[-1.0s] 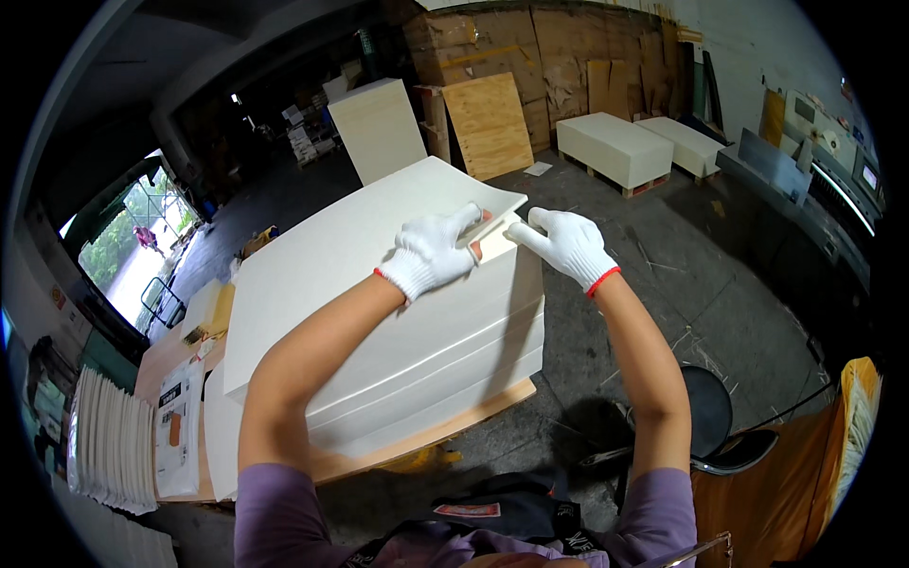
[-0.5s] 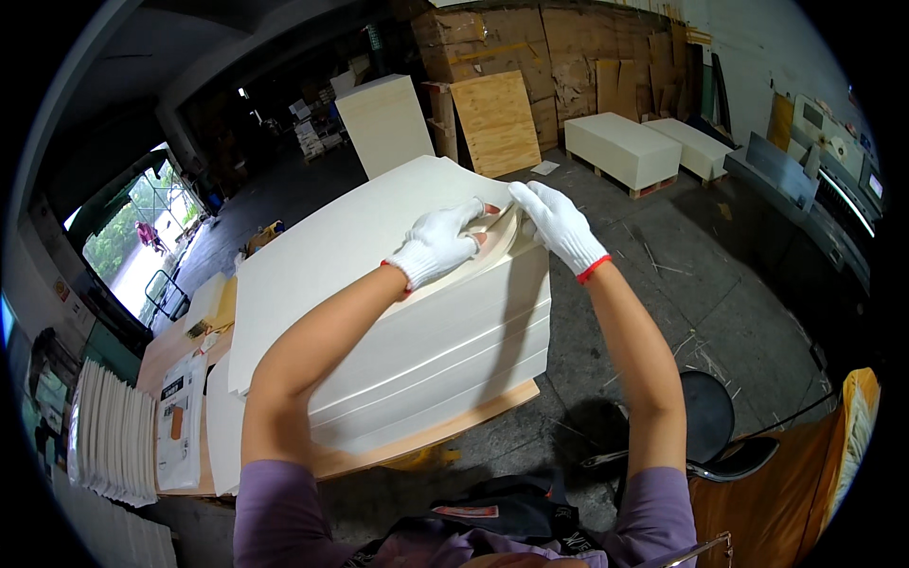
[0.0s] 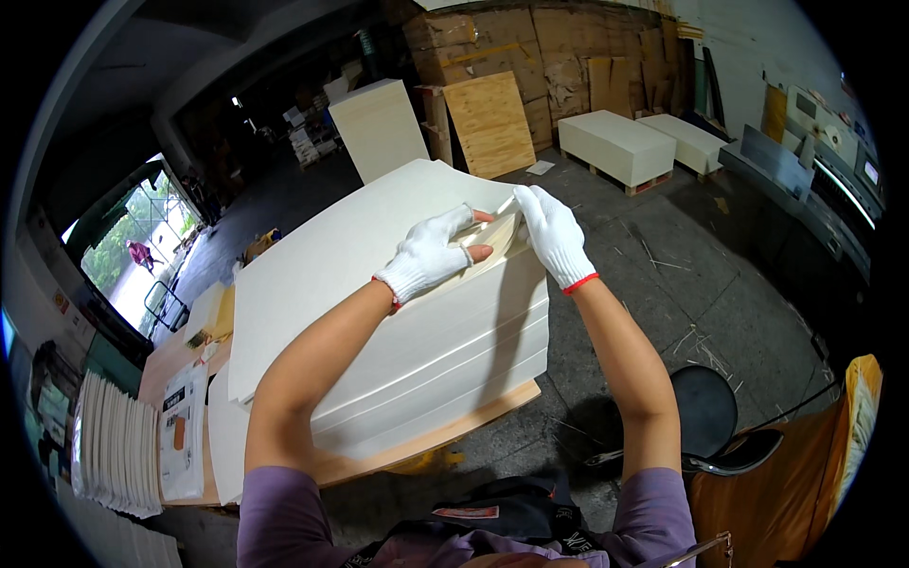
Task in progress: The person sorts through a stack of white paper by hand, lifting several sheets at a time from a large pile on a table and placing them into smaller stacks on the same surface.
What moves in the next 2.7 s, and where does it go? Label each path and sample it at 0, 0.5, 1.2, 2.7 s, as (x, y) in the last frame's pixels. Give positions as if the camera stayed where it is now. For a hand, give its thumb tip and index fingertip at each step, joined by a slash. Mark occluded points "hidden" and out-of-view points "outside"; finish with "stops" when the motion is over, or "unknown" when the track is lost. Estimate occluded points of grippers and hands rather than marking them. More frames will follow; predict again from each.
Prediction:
left hand: (487, 252)/(483, 223) (485, 245)/(486, 228) (483, 250)/(488, 233) (484, 231)/(487, 211)
right hand: (521, 189)/(517, 202) (519, 191)/(521, 207) (518, 193)/(524, 211) (510, 241)/(543, 238)

